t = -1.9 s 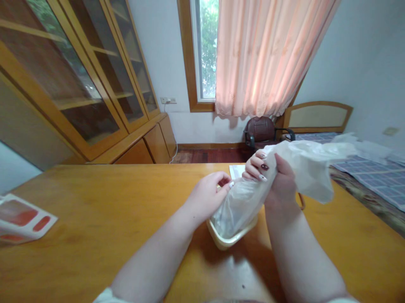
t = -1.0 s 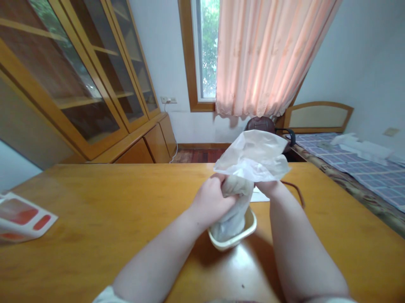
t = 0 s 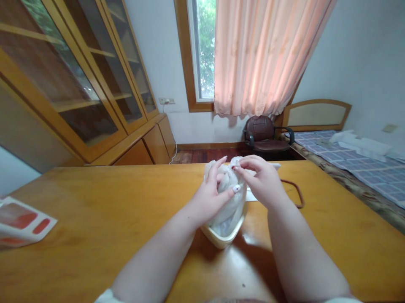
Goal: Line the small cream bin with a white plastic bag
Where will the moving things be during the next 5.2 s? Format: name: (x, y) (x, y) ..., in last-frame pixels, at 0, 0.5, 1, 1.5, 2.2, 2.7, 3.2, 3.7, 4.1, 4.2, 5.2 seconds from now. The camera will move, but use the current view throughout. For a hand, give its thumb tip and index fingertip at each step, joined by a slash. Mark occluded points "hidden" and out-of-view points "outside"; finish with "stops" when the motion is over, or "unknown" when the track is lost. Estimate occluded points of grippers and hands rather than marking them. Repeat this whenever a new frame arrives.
white plastic bag: (228, 194) (223, 187) (213, 192) (215, 190) (214, 188) (224, 178) (224, 175) (229, 176) (243, 174) (250, 171) (233, 174)
left hand: (237, 188)/(227, 161) (219, 175)/(221, 173) (195, 163)/(193, 158) (206, 177)/(200, 162) (203, 178)/(207, 179) (195, 170)/(204, 167) (204, 180)/(212, 164) (202, 163)/(205, 159) (215, 172)/(213, 165) (235, 195)/(232, 173) (232, 182)/(227, 165)
right hand: (235, 168)/(235, 170) (248, 159)/(246, 165) (233, 162)/(226, 179) unknown

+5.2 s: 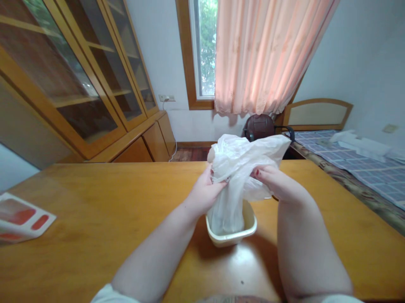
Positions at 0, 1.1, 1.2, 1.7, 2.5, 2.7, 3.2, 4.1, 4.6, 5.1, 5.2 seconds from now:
white plastic bag: (234, 173) (226, 184) (225, 183) (240, 174) (217, 170) (219, 173) (218, 180) (241, 208) (249, 209) (224, 185) (229, 178)
left hand: (232, 180)/(228, 163) (233, 178)/(224, 161) (223, 167)/(219, 165) (232, 177)/(221, 173) (222, 169)/(223, 177) (223, 170)/(226, 178) (222, 174)/(229, 177) (221, 188)/(226, 177) unknown
right hand: (249, 176)/(239, 175) (239, 173)/(231, 166) (240, 170)/(237, 175) (231, 184)/(223, 168) (253, 156)/(254, 150) (236, 197)/(229, 193) (225, 176)/(213, 174) (244, 186)/(249, 191) (248, 176)/(236, 181) (244, 196)/(243, 181) (240, 192)/(237, 176)

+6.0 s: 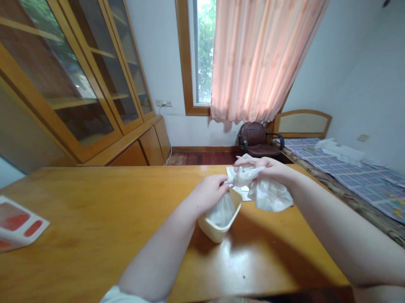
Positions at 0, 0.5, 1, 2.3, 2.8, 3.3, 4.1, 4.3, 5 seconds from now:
white plastic bag: (240, 187) (231, 181) (236, 179) (230, 188) (225, 201) (233, 200) (226, 197) (226, 196) (234, 191)
left hand: (230, 185)/(232, 189) (233, 188)/(230, 187) (218, 175)/(227, 168) (224, 184)/(228, 186) (225, 187)/(228, 190) (225, 197)/(226, 197) (217, 188)/(216, 192) (219, 187)/(217, 190) (218, 174)/(223, 178)
right hand: (254, 175)/(251, 183) (242, 180)/(242, 172) (250, 177)/(240, 165) unknown

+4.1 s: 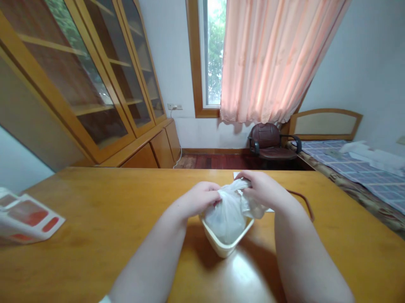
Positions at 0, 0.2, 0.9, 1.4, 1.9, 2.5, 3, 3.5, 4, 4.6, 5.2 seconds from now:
white plastic bag: (229, 210) (229, 209) (237, 205) (236, 200) (236, 199) (235, 192) (231, 193) (234, 192) (229, 184) (226, 182) (228, 187)
left hand: (218, 200)/(218, 204) (220, 199)/(218, 202) (219, 184)/(225, 189) (231, 189)/(231, 188) (230, 181)/(228, 182) (231, 184)/(225, 178) (231, 185)/(226, 177) (235, 194)/(228, 181) (222, 174)/(216, 172) (220, 173)/(217, 173) (226, 179)/(219, 176)
right hand: (246, 189)/(236, 182) (246, 187)/(239, 178) (243, 193)/(231, 183) (246, 193)/(234, 188) (240, 189)/(233, 187) (235, 179)/(242, 176) (235, 185)/(236, 182) (234, 182)/(238, 178) (235, 186)/(236, 181) (228, 191)/(223, 180) (230, 184)/(226, 181)

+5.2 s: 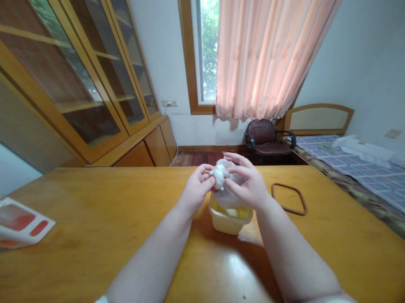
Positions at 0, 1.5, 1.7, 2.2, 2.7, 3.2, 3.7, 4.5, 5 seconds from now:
white plastic bag: (224, 183) (219, 188) (219, 188) (220, 181) (213, 178) (220, 183) (223, 189) (217, 191) (209, 188)
left hand: (221, 175)/(215, 172) (205, 167)/(207, 167) (204, 168)/(209, 162) (214, 172)/(213, 164) (213, 171)/(210, 165) (205, 181)/(198, 165) (219, 183)/(218, 173) (204, 169)/(205, 173) (202, 168)/(202, 172)
right hand: (226, 180)/(222, 177) (225, 184)/(218, 172) (218, 185)/(218, 178) (228, 172)/(225, 180) (221, 185)/(220, 178) (229, 169)/(232, 175) (229, 170)/(230, 174) (219, 186)/(219, 183) (215, 194)/(222, 195)

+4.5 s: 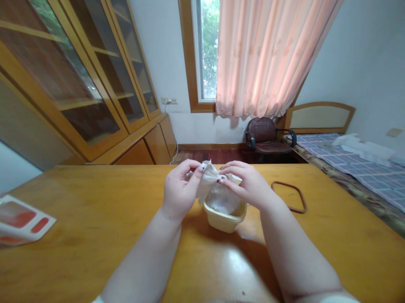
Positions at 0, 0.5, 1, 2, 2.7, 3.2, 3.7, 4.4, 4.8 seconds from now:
white plastic bag: (217, 189) (209, 186) (223, 179) (234, 169) (241, 165) (233, 174) (254, 174) (246, 169) (228, 204)
left hand: (204, 167)/(205, 171) (202, 166)/(202, 170) (208, 170)/(207, 167) (202, 162)/(206, 155) (238, 195)/(240, 186) (244, 194)/(243, 179) (236, 196)/(238, 188) (231, 197)/(228, 168) (227, 201)/(225, 177)
right hand: (219, 184)/(219, 181) (215, 192)/(222, 193) (226, 173)/(223, 174) (234, 163)/(231, 154) (238, 168)/(239, 154) (234, 175)/(231, 158) (250, 159)/(244, 156) (231, 192)/(225, 184) (236, 202)/(234, 191)

